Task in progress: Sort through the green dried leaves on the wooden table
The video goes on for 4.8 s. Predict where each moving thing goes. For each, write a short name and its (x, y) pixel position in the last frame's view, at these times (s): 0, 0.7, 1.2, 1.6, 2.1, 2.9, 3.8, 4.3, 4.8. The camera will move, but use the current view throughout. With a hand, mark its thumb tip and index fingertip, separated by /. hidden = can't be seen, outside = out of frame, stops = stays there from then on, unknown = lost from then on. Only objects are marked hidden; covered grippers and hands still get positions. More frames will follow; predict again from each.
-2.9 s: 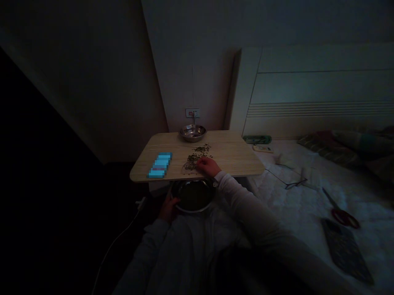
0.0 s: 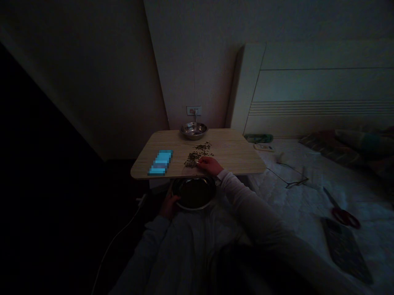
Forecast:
clear plastic scraper: (194, 161) (203, 158) (198, 160) (199, 160) (199, 160) (196, 158) (196, 158) stops
right hand: (196, 165)/(197, 167) (207, 159)/(207, 158) (205, 161)/(205, 160) (205, 163)/(204, 161) (204, 162)/(204, 161) (199, 159)/(200, 159) (200, 161)/(200, 162) stops

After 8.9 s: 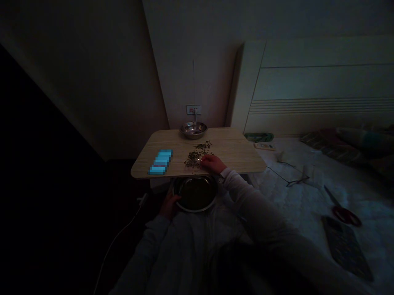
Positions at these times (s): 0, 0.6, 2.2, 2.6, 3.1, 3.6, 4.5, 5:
clear plastic scraper: (197, 161) (195, 163) (195, 162) (195, 162) (196, 163) (195, 165) (212, 166) (215, 159)
right hand: (198, 163)/(201, 164) (200, 165)/(200, 165) (199, 164)/(200, 166) (199, 164)/(200, 165) (199, 165)/(200, 166) (197, 169)/(201, 169) (217, 166)/(221, 169) (220, 159)/(224, 161)

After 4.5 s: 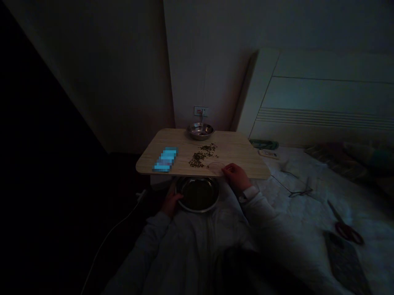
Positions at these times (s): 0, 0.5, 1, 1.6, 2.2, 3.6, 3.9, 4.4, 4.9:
clear plastic scraper: (216, 168) (220, 162) (222, 161) (218, 162) (212, 161) (204, 161) (203, 164) stops
right hand: (221, 169)/(225, 172) (224, 162)/(228, 164) (226, 160)/(230, 164) (223, 165)/(225, 167) (216, 162)/(219, 164) (206, 163)/(208, 165) (206, 165)/(209, 166) stops

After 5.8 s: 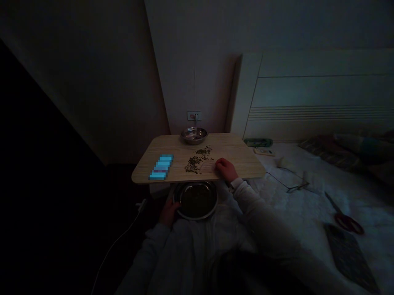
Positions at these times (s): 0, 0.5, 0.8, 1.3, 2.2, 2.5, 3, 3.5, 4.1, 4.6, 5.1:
clear plastic scraper: (208, 166) (207, 169) (207, 168) (204, 170) (204, 168) (199, 162) (197, 165) (197, 166) (196, 168) stops
right hand: (216, 165)/(216, 166) (214, 167)/(215, 169) (214, 166)/(214, 168) (210, 170)/(212, 170) (207, 168)/(209, 169) (204, 161)/(205, 163) (202, 166)/(202, 166) (202, 166)/(202, 167) (201, 168)/(201, 169) stops

